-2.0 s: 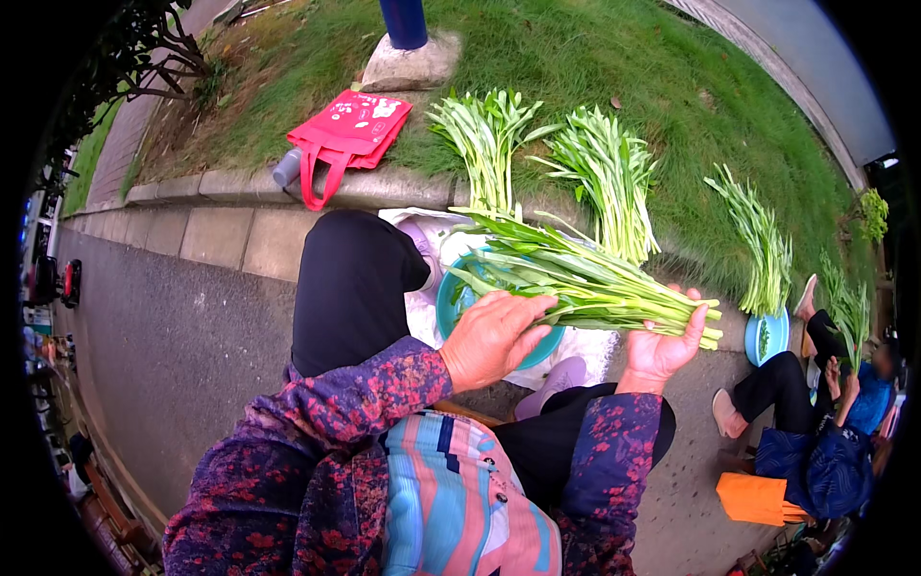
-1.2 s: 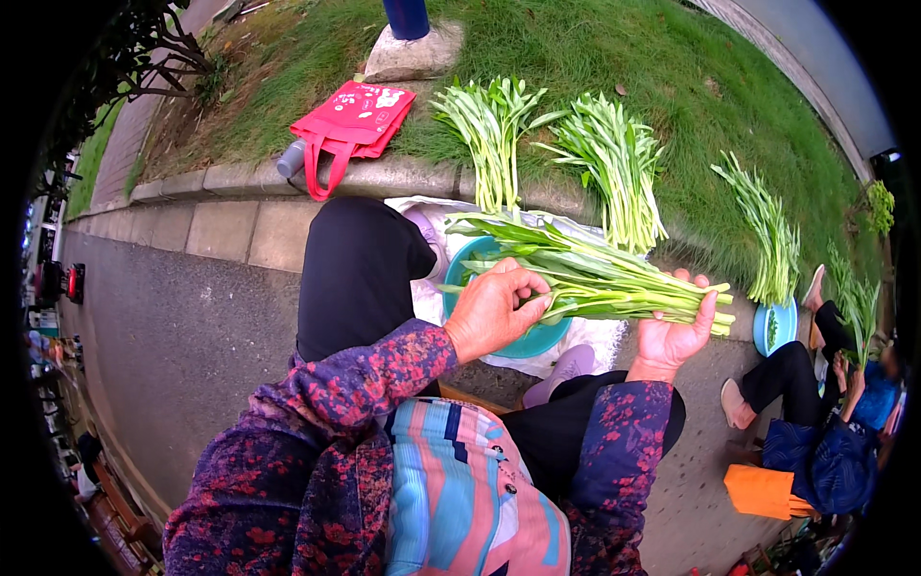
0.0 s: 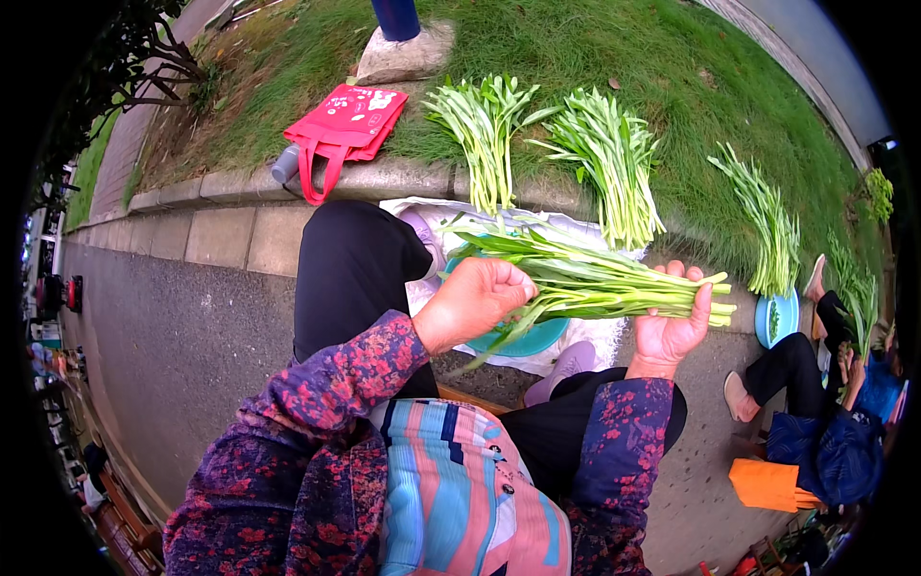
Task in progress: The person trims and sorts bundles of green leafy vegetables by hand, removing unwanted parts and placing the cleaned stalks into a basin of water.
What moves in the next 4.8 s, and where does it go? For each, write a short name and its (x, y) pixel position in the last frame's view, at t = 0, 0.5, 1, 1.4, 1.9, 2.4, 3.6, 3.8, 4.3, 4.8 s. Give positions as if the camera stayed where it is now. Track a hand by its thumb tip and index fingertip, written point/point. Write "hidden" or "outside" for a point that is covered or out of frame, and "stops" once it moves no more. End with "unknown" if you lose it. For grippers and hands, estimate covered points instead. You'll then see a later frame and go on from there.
bunch of green water spinach: (590, 278) (587, 281) (585, 282) (583, 286) (582, 290) stops
left hand: (533, 292)/(533, 296) (543, 309)/(544, 308) (547, 315)/(544, 313) (547, 316)/(548, 309) (543, 319)/(541, 316) (537, 317)/(538, 315) (547, 327)/(550, 317) (546, 327)/(550, 320) (538, 320)/(543, 316) (536, 320)/(536, 314)

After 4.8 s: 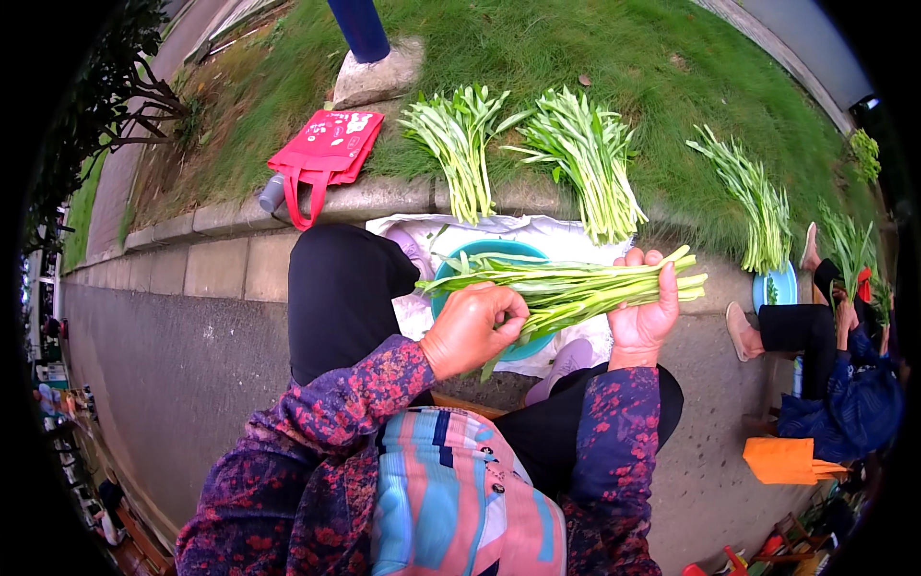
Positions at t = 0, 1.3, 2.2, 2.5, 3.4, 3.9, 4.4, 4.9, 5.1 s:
bunch of green water spinach: (564, 289) (560, 296) (561, 305) (559, 305) (560, 303) (587, 292) (652, 308) (652, 319) (653, 324)
left hand: (517, 320)/(515, 315) (525, 325)/(522, 327) (516, 356)/(516, 347) (516, 357)/(514, 347) (517, 338)/(515, 340) (486, 323)/(481, 317) (463, 285)/(467, 286) (544, 297)/(549, 278) (579, 328)/(589, 290)
right hand: (673, 263)/(651, 260) (673, 263)/(651, 262) (665, 270)/(644, 273) (666, 271)/(642, 270) (669, 271)/(644, 269) (721, 292)/(704, 287) (779, 357)/(770, 350) (779, 359)/(761, 364) (778, 358)/(762, 363)

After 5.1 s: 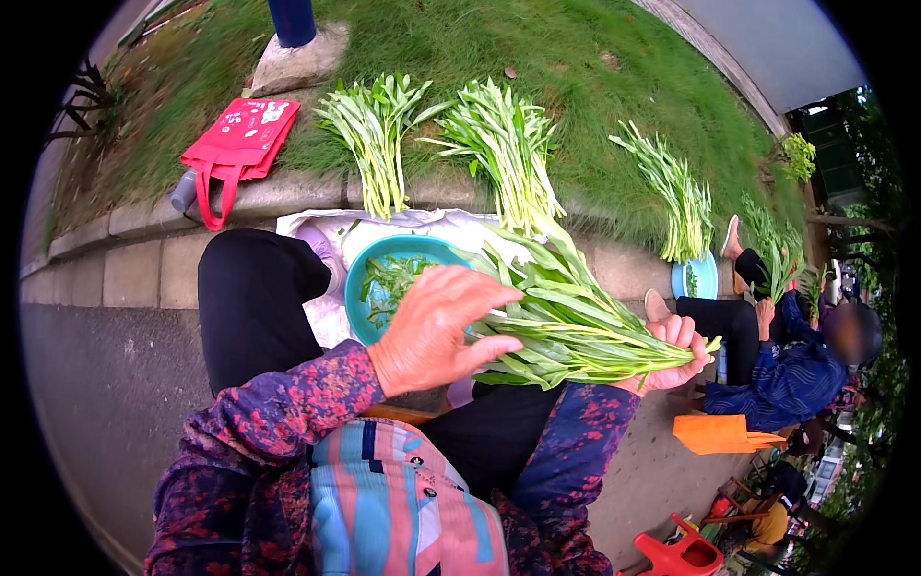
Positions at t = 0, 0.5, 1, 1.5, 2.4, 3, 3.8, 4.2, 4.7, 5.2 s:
bunch of green water spinach: (576, 321) (570, 319) (571, 338) (566, 353) (563, 341) (569, 336) (560, 342) (559, 341) (549, 340) (516, 304)
left hand: (502, 336)/(512, 298) (509, 409)/(536, 391) (431, 379)/(464, 366) (464, 394)/(495, 359) (475, 452)/(523, 435) (464, 365)/(474, 349) (493, 336)/(491, 327) (497, 390)/(506, 382) (501, 399)/(509, 389) (470, 314)/(474, 275)
right hand: (706, 351)/(690, 355) (706, 343)/(692, 351) (707, 368)/(690, 370) (699, 376)/(682, 378) (707, 359)/(691, 364) (705, 361)/(688, 364) (700, 359)/(680, 361) (698, 358)/(679, 359) (694, 349)/(674, 352) (584, 272)/(563, 265)

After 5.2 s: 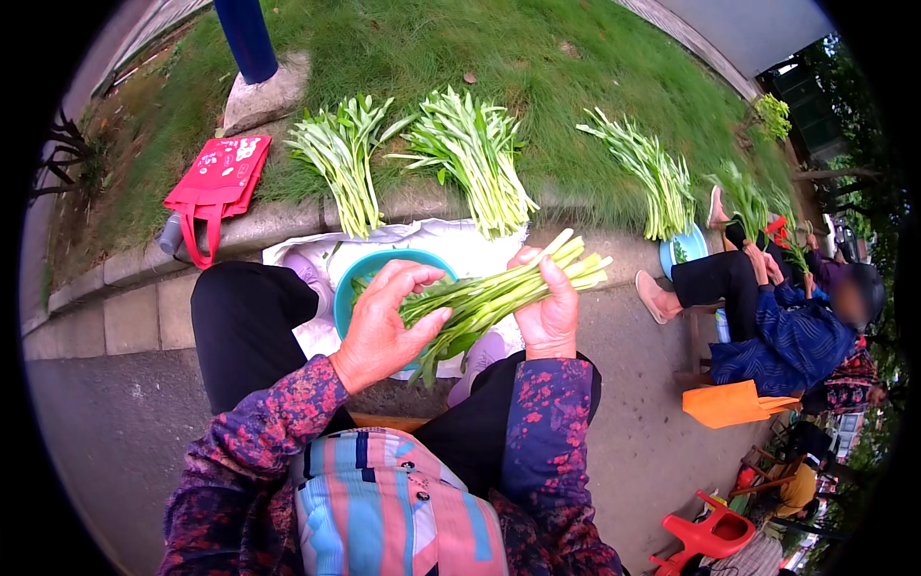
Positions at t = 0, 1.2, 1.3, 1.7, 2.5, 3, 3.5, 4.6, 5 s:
bunch of green water spinach: (486, 300) (446, 311) (448, 312) (447, 313) (447, 302) (435, 314) (415, 323) (404, 314) (408, 315)
left hand: (441, 314)/(438, 276) (427, 318)/(426, 285) (427, 328)/(432, 298) (419, 313)/(418, 306) (410, 292)/(410, 294) (404, 277)/(378, 214) (445, 312)/(446, 284) (427, 294)/(434, 284) (432, 297)/(433, 287)
right hand: (549, 260)/(528, 256) (484, 250)/(466, 252) (486, 251)/(468, 254) (488, 253)/(467, 258) (490, 246)/(465, 252) (476, 251)/(456, 256) (455, 256)/(429, 252) (452, 256)/(438, 255) (436, 269)/(433, 263)

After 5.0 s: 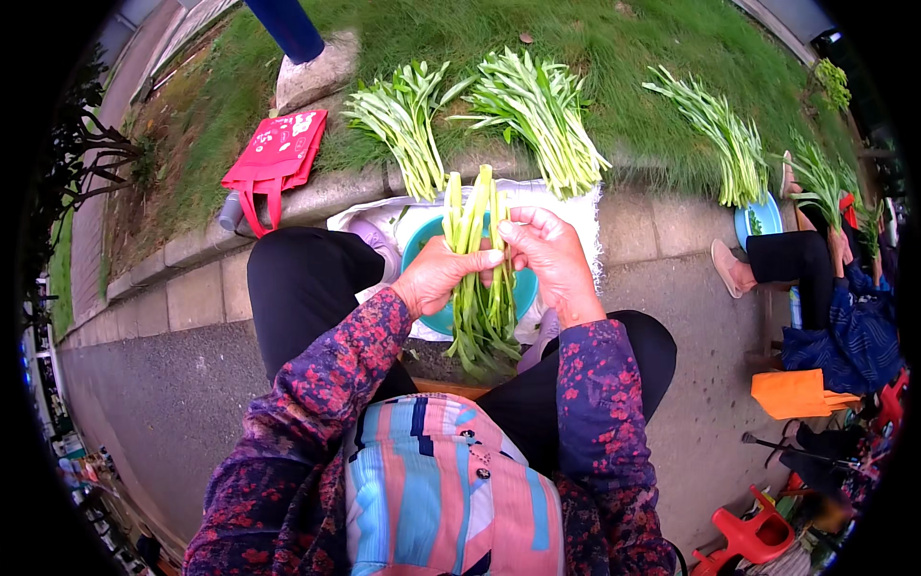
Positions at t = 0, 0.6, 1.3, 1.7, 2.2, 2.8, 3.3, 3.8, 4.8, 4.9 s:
bunch of green water spinach: (475, 274) (462, 273) (407, 242) (390, 248) (458, 258) (447, 251) (432, 244) (431, 246) (385, 224) (370, 220)
single water spinach stalk: (501, 259) (509, 263) (602, 242) (652, 239) (524, 253) hidden hidden hidden hidden hidden
left hand: (500, 254)/(502, 244) (481, 242)/(488, 244) (348, 191)/(367, 174) (339, 206)/(354, 185) (491, 252)/(489, 235) (456, 216)/(459, 202) (435, 211)/(441, 190) (434, 213)/(439, 194) (319, 186)/(326, 165) (304, 183)/(309, 162)
right hand: (504, 224)/(502, 219) (519, 221)/(513, 215) (675, 213)/(667, 201) (717, 230)/(716, 214) (543, 211)/(536, 207) (517, 233)/(514, 227) (491, 252)/(488, 248) (489, 254)/(488, 255) (550, 228)/(551, 224) (540, 237)/(541, 234)

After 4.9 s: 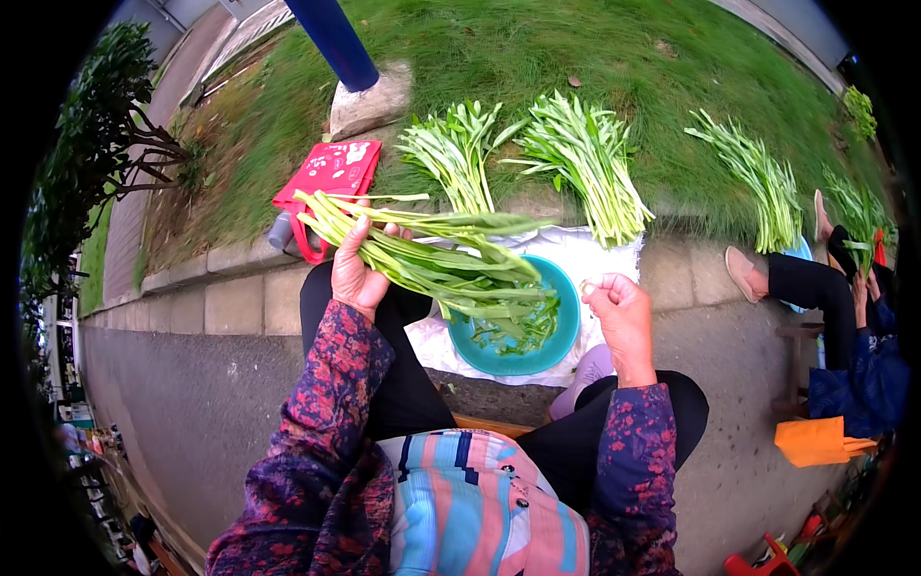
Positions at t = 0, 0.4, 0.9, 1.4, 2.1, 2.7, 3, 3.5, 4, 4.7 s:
bunch of green water spinach: (426, 262) (422, 265) (430, 287) (429, 286) (423, 278) (429, 279) (431, 282) (433, 280) (428, 274) (435, 287)
left hand: (365, 221)/(369, 200) (349, 226)/(355, 209) (341, 240)/(353, 222) (366, 238)/(382, 226) (405, 232)/(410, 214) (405, 230)/(407, 202) (402, 234)/(405, 214) (388, 233)/(396, 218) (361, 217)/(368, 210) (410, 241)/(413, 224)
right hand: (586, 289)/(587, 287) (563, 322)/(561, 315) (601, 299)/(598, 284) (532, 308)/(538, 298) (554, 303)/(551, 297) (555, 308)/(553, 307) (556, 308)/(555, 308) (573, 296)/(571, 295) (571, 305)/(568, 299) (574, 316)/(580, 314)

